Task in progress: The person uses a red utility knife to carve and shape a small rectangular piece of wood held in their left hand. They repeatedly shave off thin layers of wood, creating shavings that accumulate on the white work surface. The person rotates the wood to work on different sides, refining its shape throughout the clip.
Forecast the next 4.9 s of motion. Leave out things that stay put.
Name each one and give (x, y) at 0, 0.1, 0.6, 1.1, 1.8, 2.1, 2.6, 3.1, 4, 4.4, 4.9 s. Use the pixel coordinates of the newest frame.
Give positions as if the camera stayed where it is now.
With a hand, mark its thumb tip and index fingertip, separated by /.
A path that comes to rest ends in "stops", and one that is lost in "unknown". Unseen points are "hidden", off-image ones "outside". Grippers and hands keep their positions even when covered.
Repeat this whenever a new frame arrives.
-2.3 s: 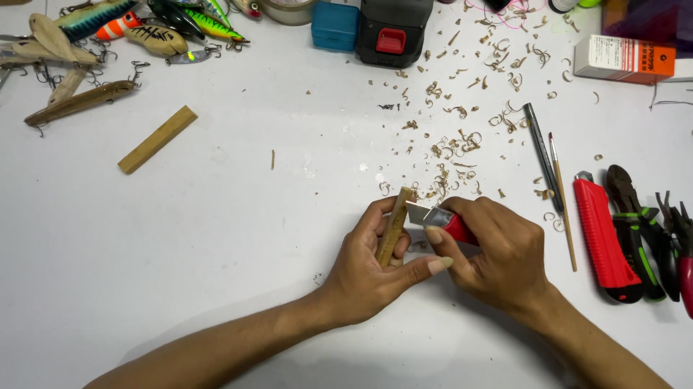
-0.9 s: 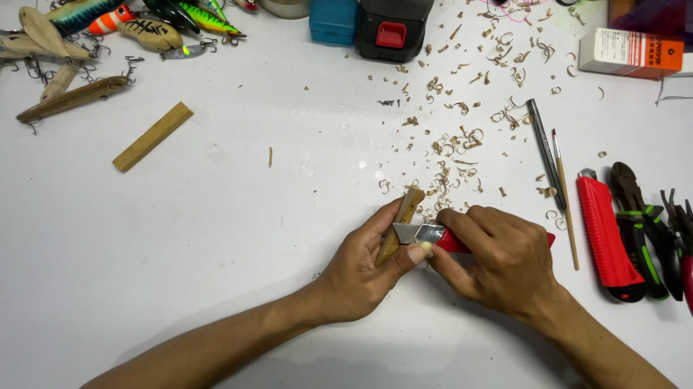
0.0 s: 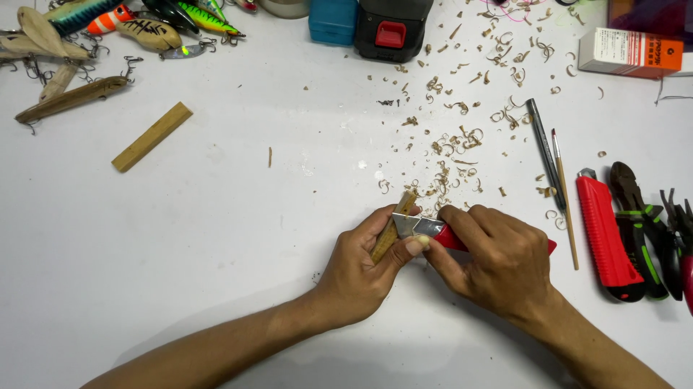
red utility knife with extended blade: (455, 236) (455, 234) (457, 235) (456, 233) (447, 239) (447, 239) (449, 238) (451, 237) (453, 235) (460, 235) (473, 216)
left hand: (419, 241)/(419, 202) (420, 237)/(421, 239) (423, 240)/(421, 244) (424, 234)/(413, 246) (428, 264)/(424, 201) (427, 260)/(428, 205) (424, 255)/(426, 213) (424, 249)/(422, 227) (425, 249)/(414, 241) (430, 244)/(417, 247) (442, 264)/(388, 258)
right hand: (425, 237)/(445, 217) (424, 233)/(446, 218) (427, 234)/(449, 218) (429, 229)/(450, 216) (419, 241)/(438, 225) (417, 243)/(436, 226) (417, 243)/(441, 228) (414, 247)/(442, 220) (418, 242)/(444, 220) (427, 228)/(454, 219) (443, 205)/(464, 200)

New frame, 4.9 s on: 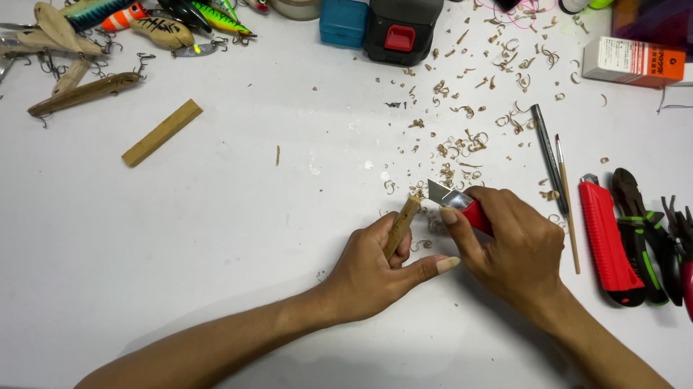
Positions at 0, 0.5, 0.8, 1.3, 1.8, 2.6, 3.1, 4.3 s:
red utility knife with extended blade: (479, 217) (466, 218) (465, 219) (462, 235) (451, 245) (460, 237) (464, 234) (457, 238)
left hand: (448, 264)/(394, 256) (405, 239)/(394, 245) (403, 227)/(390, 232) (419, 264)/(419, 224) (448, 274)/(424, 250) (437, 251)/(395, 259) (447, 264)/(404, 248) (426, 245)/(399, 254)
right hand: (450, 205)/(470, 202) (433, 211)/(457, 195) (434, 214)/(457, 197) (430, 240)/(449, 217) (421, 252)/(440, 227) (424, 238)/(453, 225) (433, 235)/(455, 219) (429, 238)/(446, 224)

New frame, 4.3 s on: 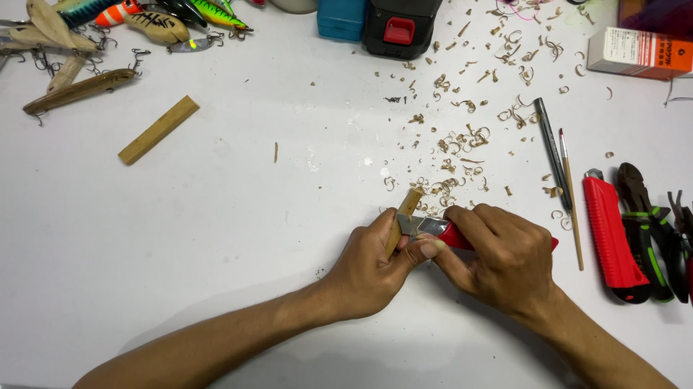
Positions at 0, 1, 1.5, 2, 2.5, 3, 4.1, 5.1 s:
red utility knife with extended blade: (458, 234) (477, 221) (457, 235) (454, 238) (450, 237) (452, 237) (456, 235) (461, 233)
left hand: (426, 242)/(399, 251) (446, 247)/(391, 251) (446, 265)/(431, 205) (438, 264)/(425, 199) (440, 262)/(420, 195) (434, 254)/(406, 244) (437, 257)/(418, 195) (432, 243)/(404, 253)
right hand: (430, 235)/(447, 220) (444, 215)/(466, 209) (427, 236)/(448, 221) (421, 245)/(446, 225) (421, 243)/(445, 227) (416, 247)/(447, 228) (420, 241)/(449, 225) (428, 223)/(450, 221)

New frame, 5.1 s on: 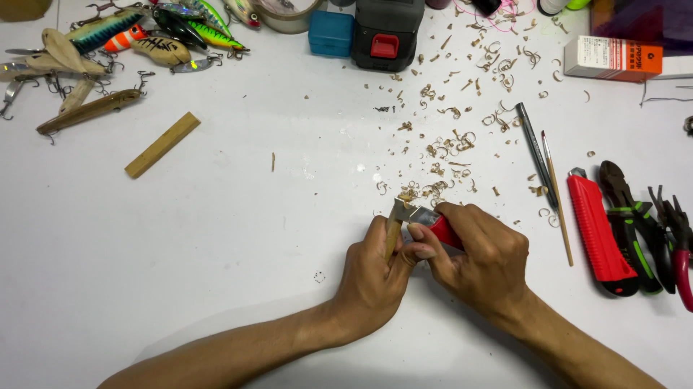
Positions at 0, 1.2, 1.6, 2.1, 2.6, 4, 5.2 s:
small carved wooden stick: (393, 230) (399, 232) (399, 237) (401, 239) stops
red utility knife with extended blade: (448, 231) (464, 248) (450, 250) (449, 256) (449, 256) (457, 254) (461, 250)
left hand: (422, 242)/(396, 253) (457, 294)/(414, 245) (444, 304)/(418, 257) (435, 266)/(423, 255) (419, 271)/(414, 263) (424, 248)/(407, 269) (421, 248)/(425, 242)
right hand: (417, 223)/(438, 220) (439, 256)/(451, 221) (428, 257)/(438, 227) (434, 267)/(436, 222) (432, 264)/(435, 225) (436, 262)/(450, 229) (442, 255)/(454, 225)

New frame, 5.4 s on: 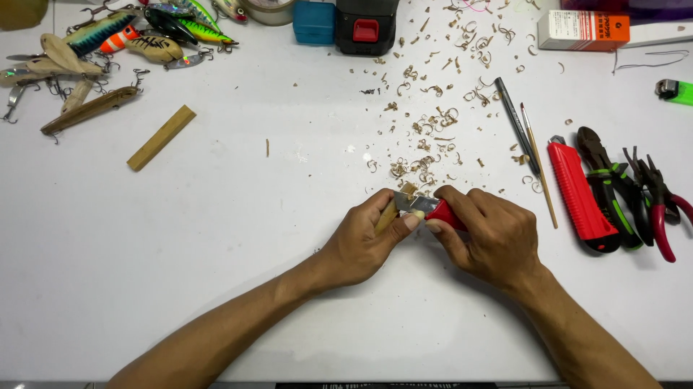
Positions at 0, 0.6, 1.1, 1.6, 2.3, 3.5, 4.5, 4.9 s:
left hand: (416, 214)/(417, 212) (405, 213)/(396, 229) (414, 207)/(395, 236) (429, 246)/(394, 225) (426, 223)/(407, 218) (419, 217)/(391, 228) (427, 235)/(394, 219) (426, 239)/(404, 224)

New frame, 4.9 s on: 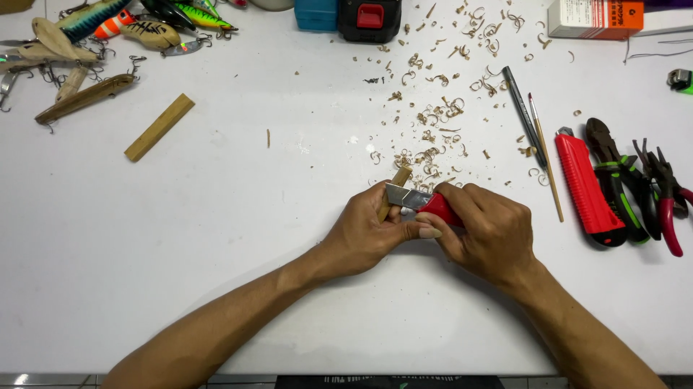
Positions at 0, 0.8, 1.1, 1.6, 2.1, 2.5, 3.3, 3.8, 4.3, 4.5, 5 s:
small carved wooden stick: (391, 197) (390, 198) (387, 195) (385, 200) (391, 196) (393, 197) (393, 198) (388, 201) (406, 223) (433, 206) (472, 153)
red utility knife with extended blade: (441, 209) (469, 192) (442, 207) (443, 206) (470, 192) (442, 207) (494, 175) (503, 180) (472, 205) (506, 192) (541, 176)
left hand: (431, 232)/(408, 217) (433, 220)/(391, 221) (435, 239)/(399, 217) (427, 221)/(390, 227) (436, 232)/(397, 214) (431, 224)/(412, 214) (367, 171)/(404, 189) (334, 143)/(402, 202) (383, 166)/(410, 235) (411, 186)/(391, 181) outside/(317, 371)
right hand: (420, 215)/(438, 192) (446, 193)/(465, 175) (419, 215)/(438, 190) (418, 217)/(438, 190) (443, 197)/(462, 175) (420, 213)/(434, 188) (467, 170)/(492, 144) (481, 177)/(495, 150) (438, 219)/(430, 212) (468, 197)/(460, 192) (513, 170)/(498, 158)

